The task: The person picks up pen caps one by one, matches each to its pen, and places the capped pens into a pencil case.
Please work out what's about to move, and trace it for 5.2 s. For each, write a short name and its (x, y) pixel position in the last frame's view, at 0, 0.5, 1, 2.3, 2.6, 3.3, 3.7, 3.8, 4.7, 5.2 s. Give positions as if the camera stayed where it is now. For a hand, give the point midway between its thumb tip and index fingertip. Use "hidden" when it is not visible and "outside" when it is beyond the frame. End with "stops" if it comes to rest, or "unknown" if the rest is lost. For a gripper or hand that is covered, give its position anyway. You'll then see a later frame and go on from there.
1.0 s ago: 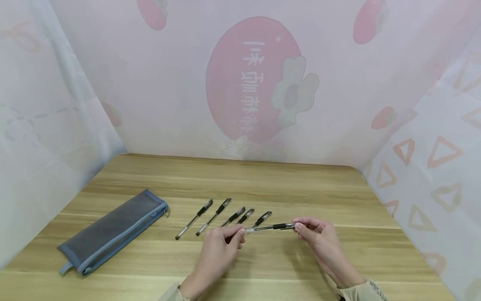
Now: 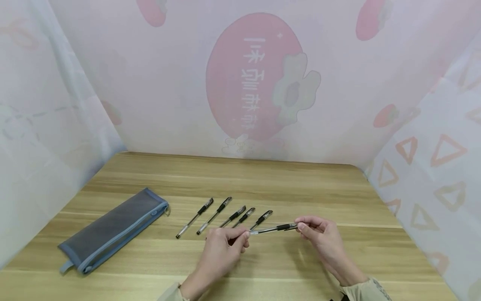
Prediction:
black capped gel pen: (272, 229) (272, 230) (273, 230) (276, 232) (277, 232) (278, 234) (279, 233) (279, 234) stops
left hand: (244, 232) (245, 233) (246, 234) (249, 238) (250, 238) (257, 255) (261, 256) (262, 255) (258, 257) (256, 257)

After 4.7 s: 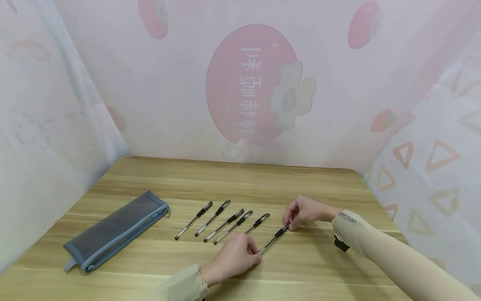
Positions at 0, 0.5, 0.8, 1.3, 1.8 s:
left hand: (254, 257) (252, 257) (252, 257) (252, 255) (245, 243)
right hand: (281, 226) (281, 226) (280, 224) (284, 215) (284, 213)

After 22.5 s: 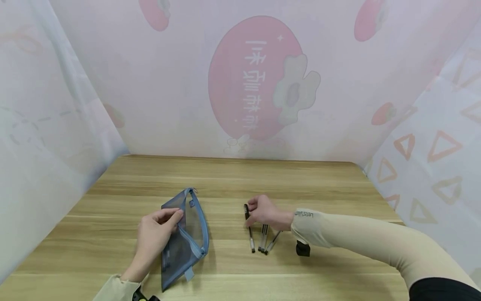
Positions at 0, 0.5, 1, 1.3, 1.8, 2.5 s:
black capped gel pen: (276, 237) (283, 243) (289, 246) stops
black capped gel pen: (250, 228) (254, 226) (254, 224) (253, 224) (256, 220) hidden

